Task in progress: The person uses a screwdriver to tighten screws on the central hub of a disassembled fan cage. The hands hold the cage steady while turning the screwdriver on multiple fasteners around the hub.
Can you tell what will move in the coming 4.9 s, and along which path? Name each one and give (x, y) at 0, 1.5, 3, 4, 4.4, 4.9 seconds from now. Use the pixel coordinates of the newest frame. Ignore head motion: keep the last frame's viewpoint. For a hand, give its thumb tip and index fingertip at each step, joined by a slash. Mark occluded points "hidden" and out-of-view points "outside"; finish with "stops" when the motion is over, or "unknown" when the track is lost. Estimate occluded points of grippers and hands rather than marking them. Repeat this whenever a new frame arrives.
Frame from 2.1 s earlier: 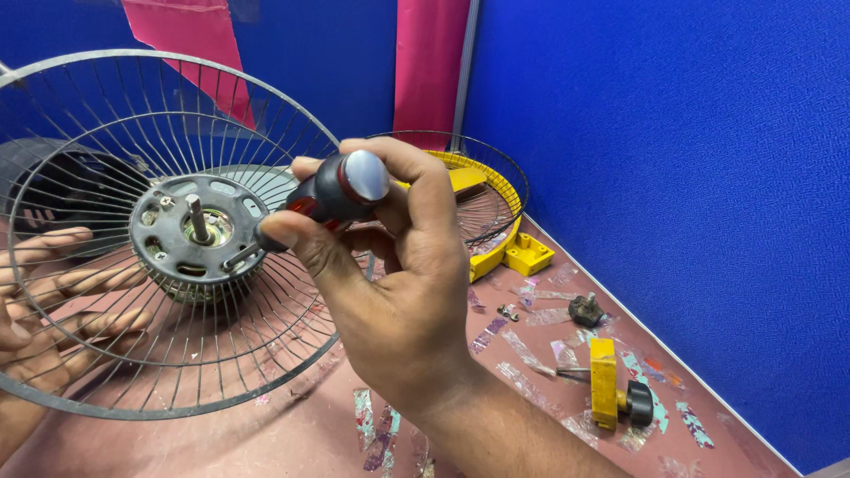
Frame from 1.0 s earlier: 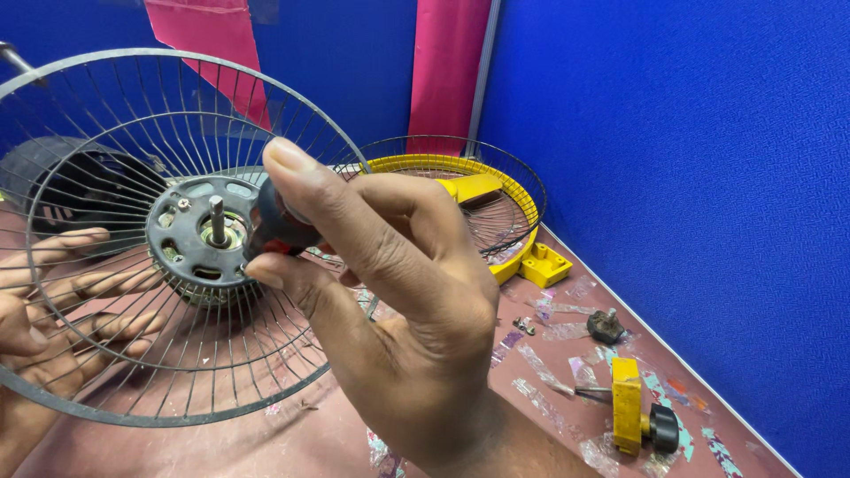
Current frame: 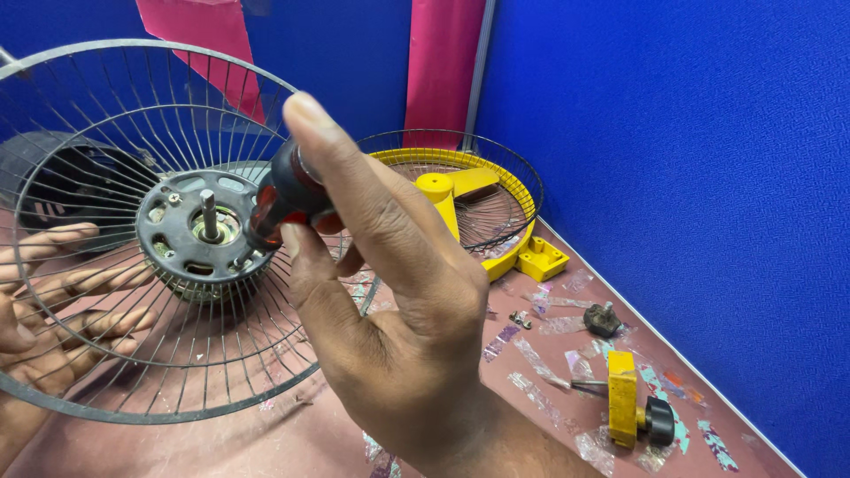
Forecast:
red and black screwdriver: (283, 198) (294, 194) (301, 201) (339, 216) (326, 229) (344, 213)
grey wire fan cage with motor hub: (207, 227) (202, 229) (208, 230) (209, 232) (200, 244) (208, 237)
left hand: (62, 281)/(90, 237) (70, 293)/(93, 237) (64, 305)/(79, 235) (37, 251)/(9, 269) (187, 256)/(183, 217) (197, 241)/(191, 217)
right hand: (290, 235)/(316, 125) (288, 234)/(363, 130) (281, 245)/(369, 127) (307, 230)/(316, 201) (288, 250)/(307, 216) (312, 236)/(334, 216)

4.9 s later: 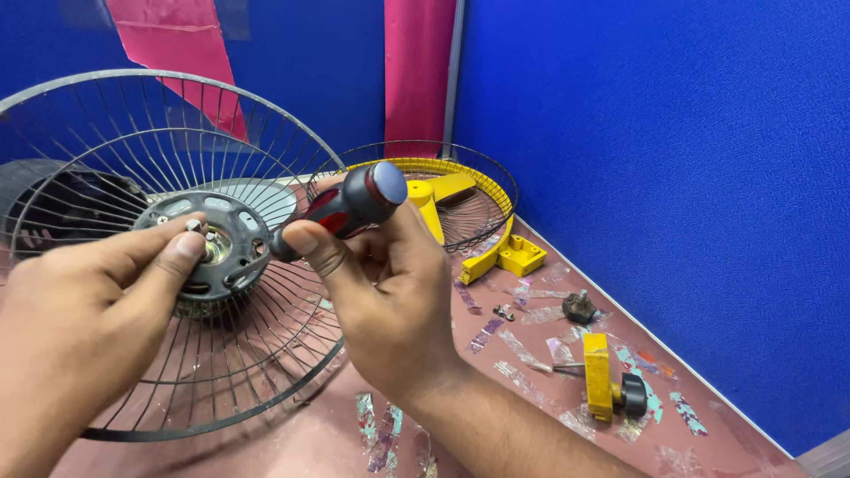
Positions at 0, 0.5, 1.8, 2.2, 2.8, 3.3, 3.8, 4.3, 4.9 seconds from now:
red and black screwdriver: (329, 215) (321, 204) (323, 206) (308, 204) (319, 204) (322, 195) (318, 193) (311, 192) (294, 208)
left hand: (192, 249)/(185, 228) (212, 307)/(174, 217) (180, 249)/(182, 223) (186, 231)/(182, 210) (209, 256)/(201, 222) (221, 266)/(193, 214) (225, 273)/(198, 215) (222, 277)/(196, 217) (219, 277)/(190, 223)
right hand: (301, 237)/(321, 218) (286, 225)/(363, 141) (335, 200)/(373, 126) (314, 201)/(359, 123) (300, 223)/(366, 127) (321, 219)/(373, 122) (339, 206)/(372, 109) (312, 216)/(363, 122) (274, 246)/(340, 157)

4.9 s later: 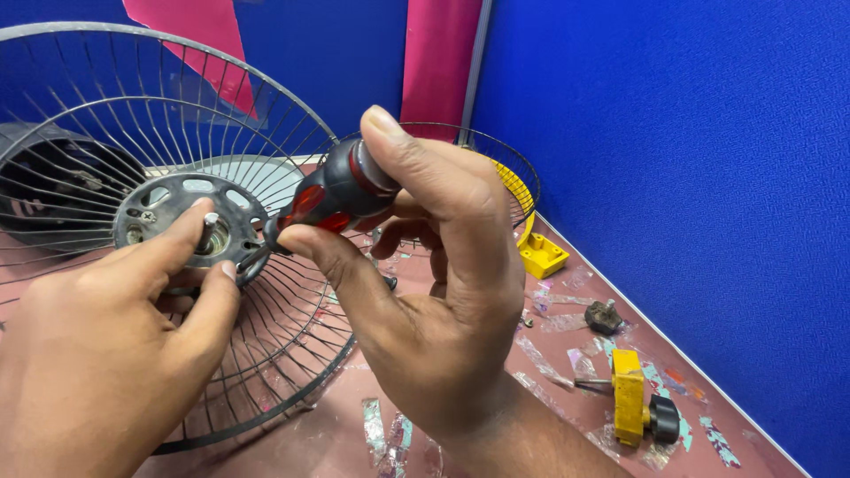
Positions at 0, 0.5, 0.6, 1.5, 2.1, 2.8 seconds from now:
red and black screwdriver: (321, 202) (306, 197) (304, 195) (323, 185) (335, 190) (335, 193)
right hand: (294, 247)/(384, 140) (314, 233)/(364, 128) (319, 231)/(363, 125) (340, 221)/(376, 103) (320, 227)/(370, 118) (332, 220)/(374, 121)

